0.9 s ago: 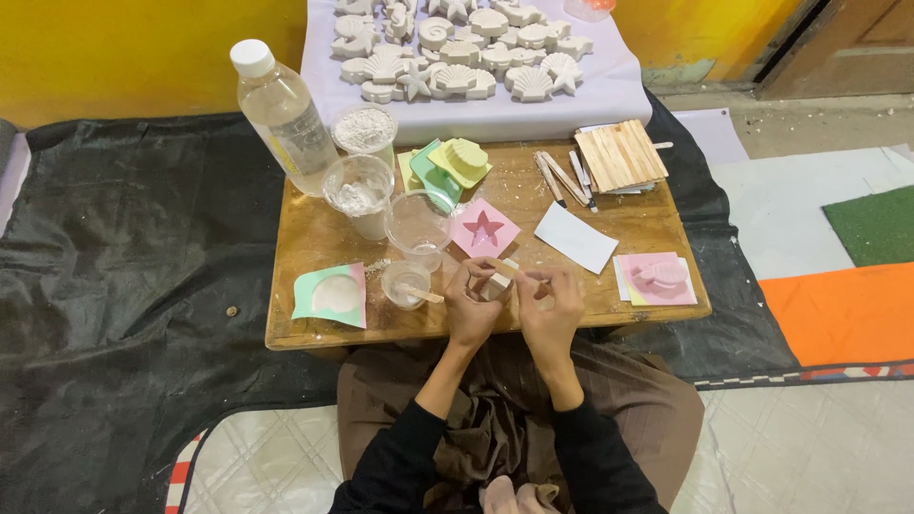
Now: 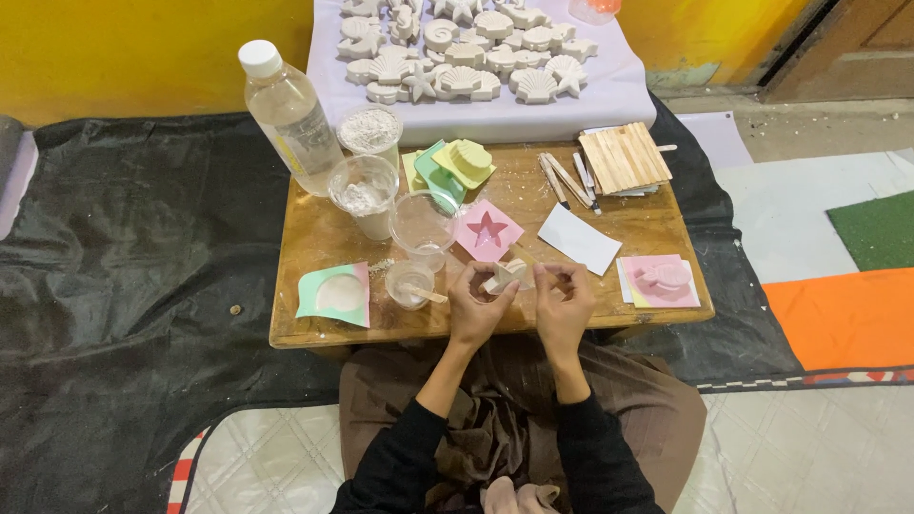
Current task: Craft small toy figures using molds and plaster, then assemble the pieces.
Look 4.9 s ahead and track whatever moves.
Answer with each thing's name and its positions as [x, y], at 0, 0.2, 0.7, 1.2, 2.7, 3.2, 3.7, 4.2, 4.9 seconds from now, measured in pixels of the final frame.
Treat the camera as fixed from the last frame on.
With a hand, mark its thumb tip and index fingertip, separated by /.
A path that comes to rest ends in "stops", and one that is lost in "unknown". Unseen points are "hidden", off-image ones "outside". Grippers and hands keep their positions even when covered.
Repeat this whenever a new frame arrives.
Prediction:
small wooden stick: [526, 257] [512, 266] [563, 272] [522, 283] [532, 264] [527, 266] [513, 272] [539, 264] [521, 274]

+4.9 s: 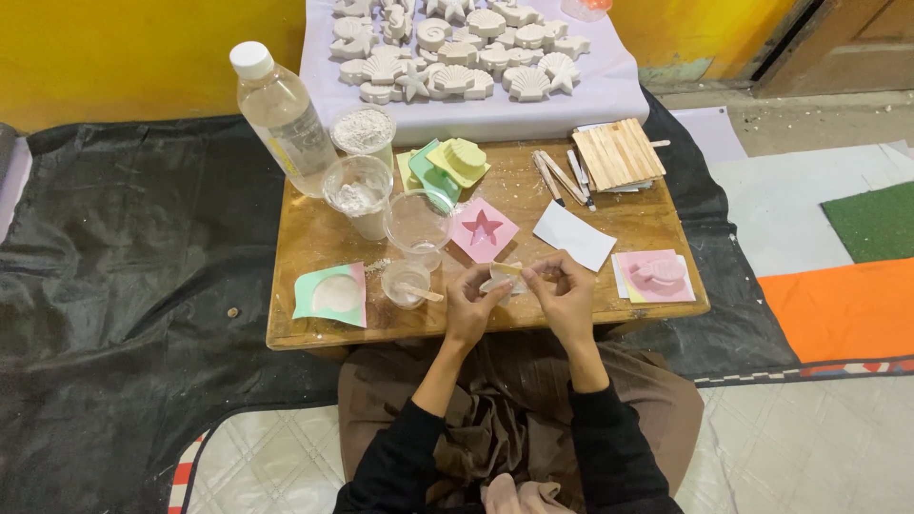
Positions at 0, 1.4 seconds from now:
small wooden stick: [513, 270] [552, 255]
left hand: [514, 284]/[505, 268] [507, 277]/[502, 250]
right hand: [516, 267]/[527, 268] [525, 261]/[533, 246]

